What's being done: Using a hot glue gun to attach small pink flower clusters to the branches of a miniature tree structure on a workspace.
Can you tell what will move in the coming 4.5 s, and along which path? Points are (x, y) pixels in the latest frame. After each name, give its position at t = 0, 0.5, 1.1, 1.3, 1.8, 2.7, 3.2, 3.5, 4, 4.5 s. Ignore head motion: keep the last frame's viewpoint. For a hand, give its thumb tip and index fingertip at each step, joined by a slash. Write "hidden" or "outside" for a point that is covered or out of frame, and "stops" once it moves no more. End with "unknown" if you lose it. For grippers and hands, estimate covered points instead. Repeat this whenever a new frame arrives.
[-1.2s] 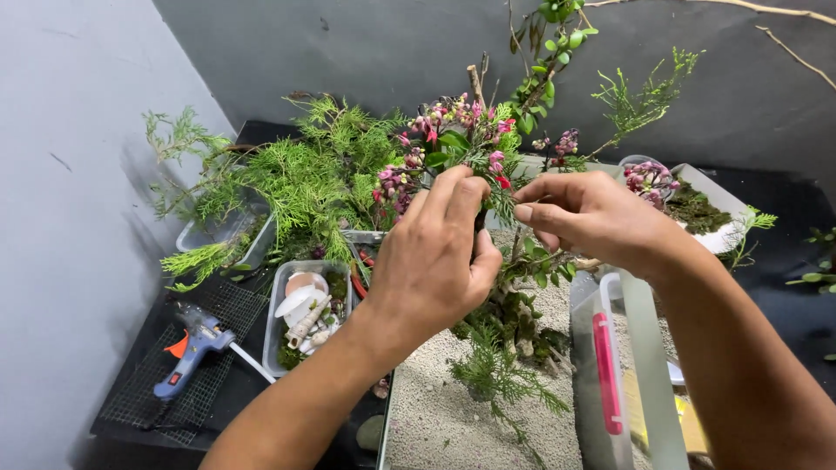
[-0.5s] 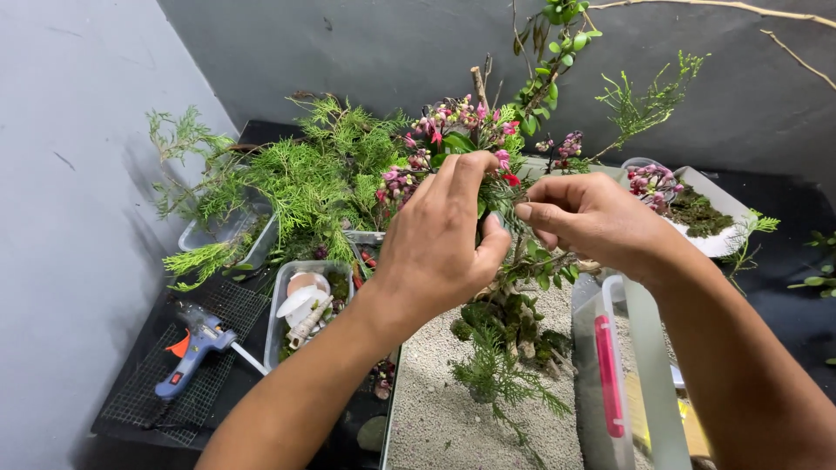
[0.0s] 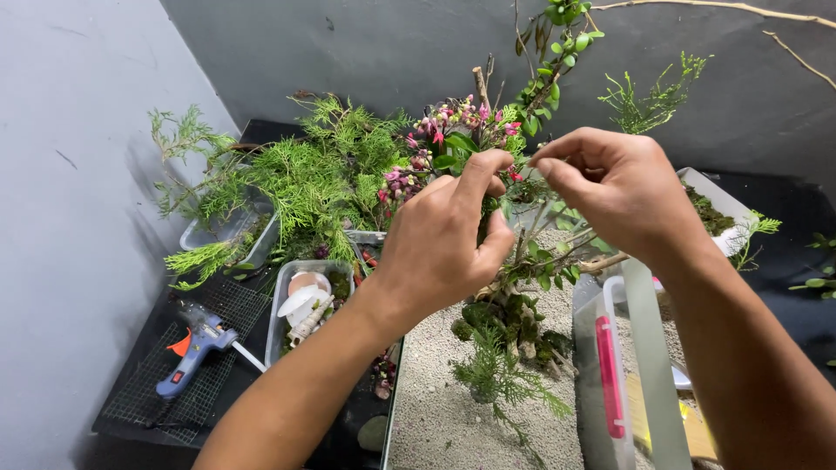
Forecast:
small green conifer sprig: (521, 189) (498, 198) (490, 201) (485, 203) (484, 201) (489, 201) (485, 197) (491, 200) stops
left hand: (498, 221)/(509, 162) (472, 231)/(488, 174) (477, 224)/(487, 171) (472, 219)/(485, 176) (475, 216)/(488, 179) (474, 218)/(485, 182) (457, 219)/(469, 191) (447, 222)/(457, 190) (445, 231)/(455, 192) (423, 323)/(440, 303)
right hand: (540, 163)/(531, 171) (505, 173)/(501, 173) (499, 177)/(490, 176) (488, 181)/(491, 189) (494, 177)/(526, 212) (482, 173)/(494, 191) (492, 164)/(462, 176) (503, 179)/(472, 187) (501, 192)/(469, 188) (627, 228)/(597, 225)

